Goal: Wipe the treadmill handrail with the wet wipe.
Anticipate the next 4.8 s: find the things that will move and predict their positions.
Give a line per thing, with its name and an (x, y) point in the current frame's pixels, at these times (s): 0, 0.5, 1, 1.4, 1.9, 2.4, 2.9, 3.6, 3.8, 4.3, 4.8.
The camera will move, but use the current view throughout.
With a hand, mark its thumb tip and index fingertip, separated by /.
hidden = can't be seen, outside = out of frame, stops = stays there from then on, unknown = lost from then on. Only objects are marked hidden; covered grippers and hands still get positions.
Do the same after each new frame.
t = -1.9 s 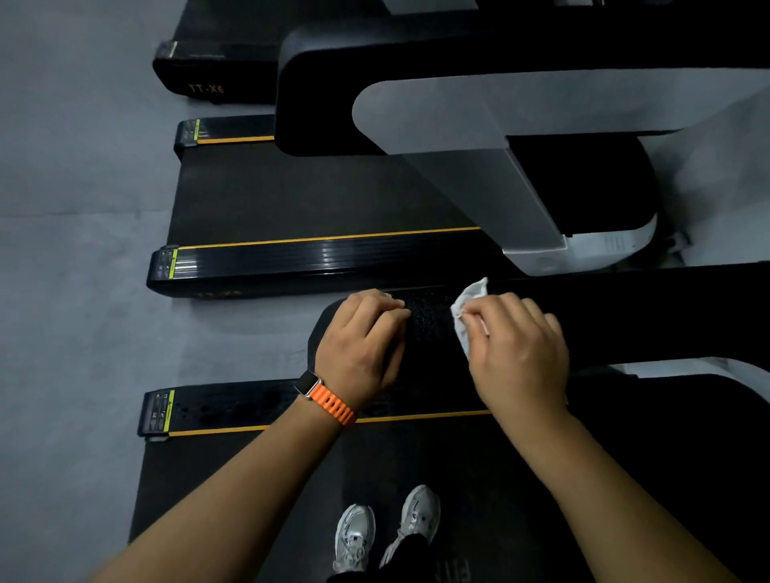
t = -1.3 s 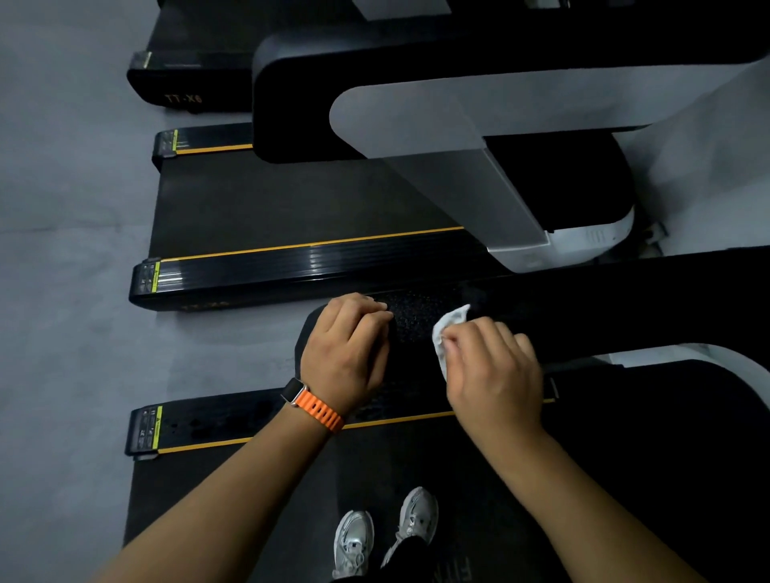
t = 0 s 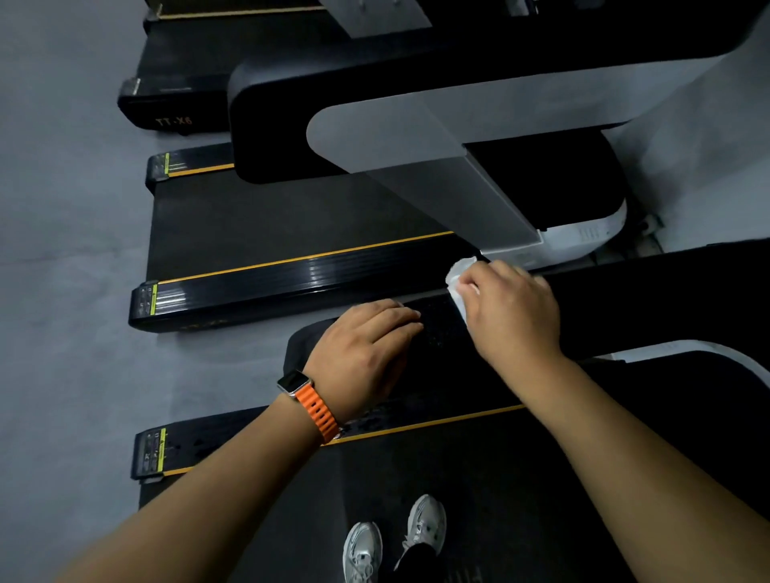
white wet wipe: (458, 280) (471, 319) (485, 329) (488, 296) (485, 276) (510, 315) (535, 320) (525, 275) (514, 267) (560, 291) (576, 305)
left hand: (405, 341)/(415, 321) (434, 335)/(441, 315) (430, 335)/(442, 313) (429, 337)/(441, 314) (429, 338)/(441, 314) (443, 332)/(455, 311) (485, 320)/(495, 301) (503, 314)/(511, 296) stops
right hand: (459, 289)/(463, 292) (480, 324)/(481, 330) (500, 334)/(498, 340) (499, 297)/(502, 304) (503, 280)/(505, 284) (525, 317)/(525, 322) (546, 324)/(543, 331) (541, 279)/(542, 284) (537, 273)/(541, 276) (577, 290)/(575, 295) (589, 311)/(583, 313)

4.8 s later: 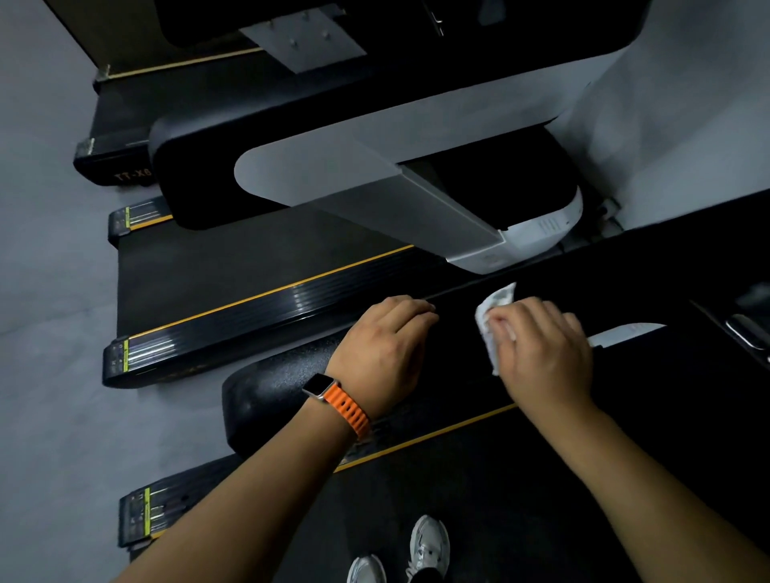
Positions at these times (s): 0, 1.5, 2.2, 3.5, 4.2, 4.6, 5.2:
white wet wipe: (490, 314) (510, 256) (551, 280) (569, 297) (551, 248) (602, 256) (607, 280)
left hand: (422, 329)/(429, 313) (495, 308)/(491, 292) (492, 314)/(499, 288) (535, 288)/(535, 278) (534, 293)/(535, 275) (535, 291)/(536, 275) (564, 285)/(563, 266)
right hand: (501, 318)/(499, 320) (514, 266)/(521, 261) (554, 279)/(556, 289) (588, 286)/(588, 300) (568, 248)/(571, 241) (606, 255)/(606, 260) (630, 268)/(629, 277)

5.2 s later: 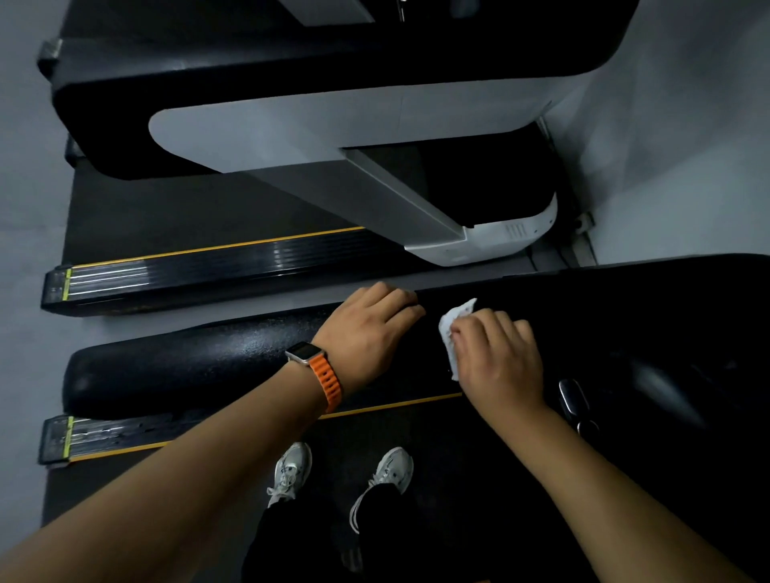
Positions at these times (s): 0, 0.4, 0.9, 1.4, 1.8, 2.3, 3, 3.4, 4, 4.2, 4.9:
white wet wipe: (451, 327) (467, 323) (456, 278) (492, 290) (489, 309) (513, 320) (509, 302) (514, 274) (527, 312) (516, 308) (514, 294)
left hand: (407, 325)/(418, 304) (433, 319)/(442, 301) (433, 321)/(442, 300) (433, 321)/(442, 301) (432, 322)/(444, 302) (436, 319)/(446, 302) (476, 320)/(486, 298) (479, 320)/(490, 297) (478, 320)/(487, 298) (476, 316)/(480, 300) (424, 322)/(429, 310)
right hand: (471, 321)/(474, 327) (473, 326)/(474, 332) (468, 283)/(473, 276) (495, 293)/(501, 294) (495, 309)/(497, 316) (521, 323)/(517, 332) (524, 298)/(526, 300) (523, 283)/(531, 274) (530, 319)/(528, 322) (526, 308)/(527, 291) (524, 302)/(521, 286)

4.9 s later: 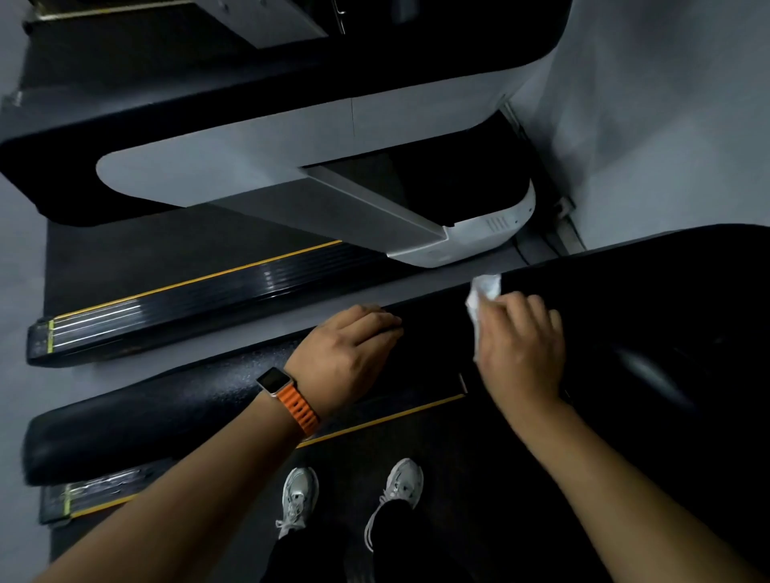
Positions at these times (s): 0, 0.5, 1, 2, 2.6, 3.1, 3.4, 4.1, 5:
white wet wipe: (480, 299) (443, 329) (403, 303) (429, 301) (352, 337) (397, 335) (360, 349) (316, 325) (272, 371)
left hand: (390, 340)/(396, 327) (389, 341)/(395, 326) (387, 343)/(394, 328) (309, 370)/(320, 352) (314, 369)/(325, 351) (312, 370)/(325, 352) (310, 368)/(321, 353) (259, 387)/(269, 369) (250, 385)/(254, 374)
right hand: (490, 306)/(487, 290) (452, 340)/(447, 317) (411, 318)/(406, 304) (435, 313)/(436, 302) (362, 349)/(360, 340) (402, 347)/(401, 329) (371, 358)/(368, 339) (323, 335)/(332, 332) (272, 389)/(273, 369)

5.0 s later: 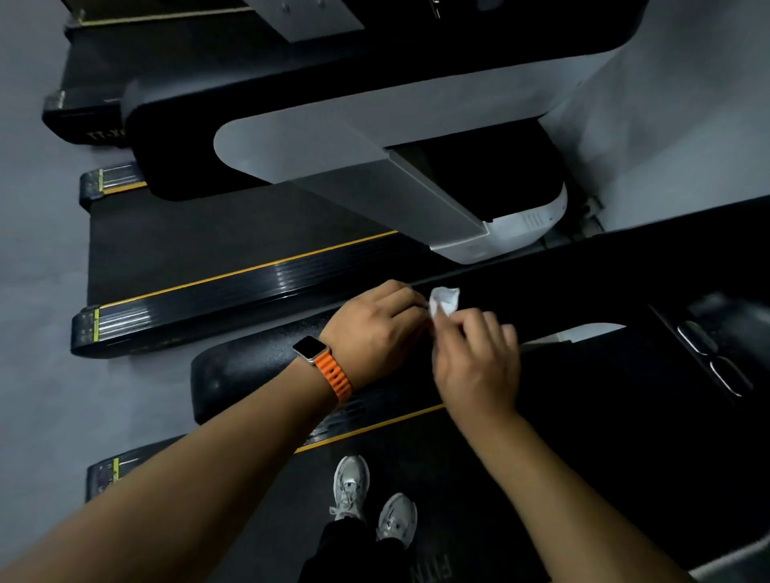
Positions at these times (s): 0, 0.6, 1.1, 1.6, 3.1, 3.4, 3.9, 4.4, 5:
white wet wipe: (443, 304) (476, 274) (410, 281) (417, 305) (381, 292) (338, 303) (368, 325) (290, 353) (321, 311)
left hand: (424, 317)/(421, 309) (387, 331)/(390, 320) (385, 333)/(388, 320) (379, 334)/(384, 323) (328, 347)/(332, 333) (310, 351)/(313, 338) (286, 353)/(290, 344) (262, 359)/(266, 349) (229, 376)/(234, 363)
right hand: (446, 321)/(441, 303) (488, 286)/(486, 281) (419, 292)/(423, 295) (427, 312)/(426, 308) (393, 294)/(401, 297) (344, 316)/(356, 318) (370, 334)/(370, 327) (298, 365)/(296, 351) (320, 319)/(334, 319)

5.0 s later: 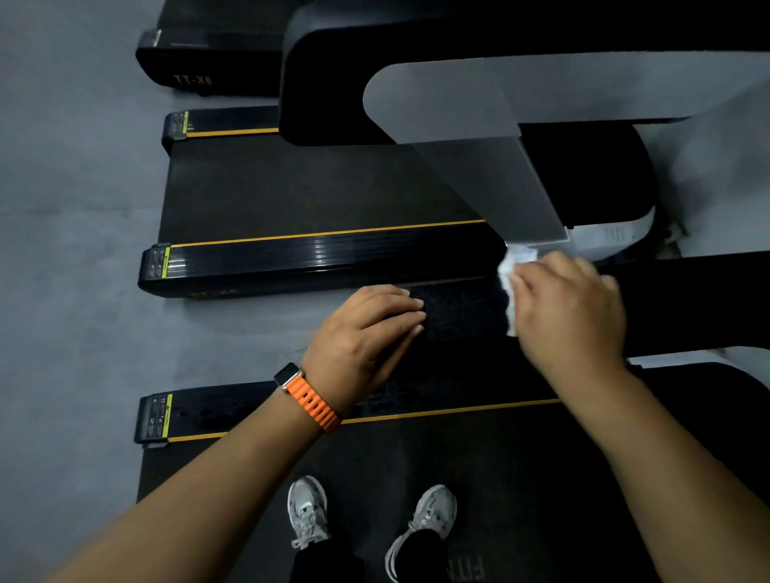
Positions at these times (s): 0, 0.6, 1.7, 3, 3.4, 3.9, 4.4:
white wet wipe: (514, 272) (422, 318) (391, 289) (339, 308) (354, 328) (337, 340) (345, 307)
left hand: (411, 322)/(416, 311) (391, 334)/(401, 318) (349, 343)/(363, 329) (344, 346)/(350, 339) stops
right hand: (519, 280)/(522, 283) (424, 333)/(424, 321) (383, 301)/(392, 300) (345, 317)/(354, 318) (351, 325)/(366, 326) (334, 347)/(352, 352) (352, 322)/(361, 324)

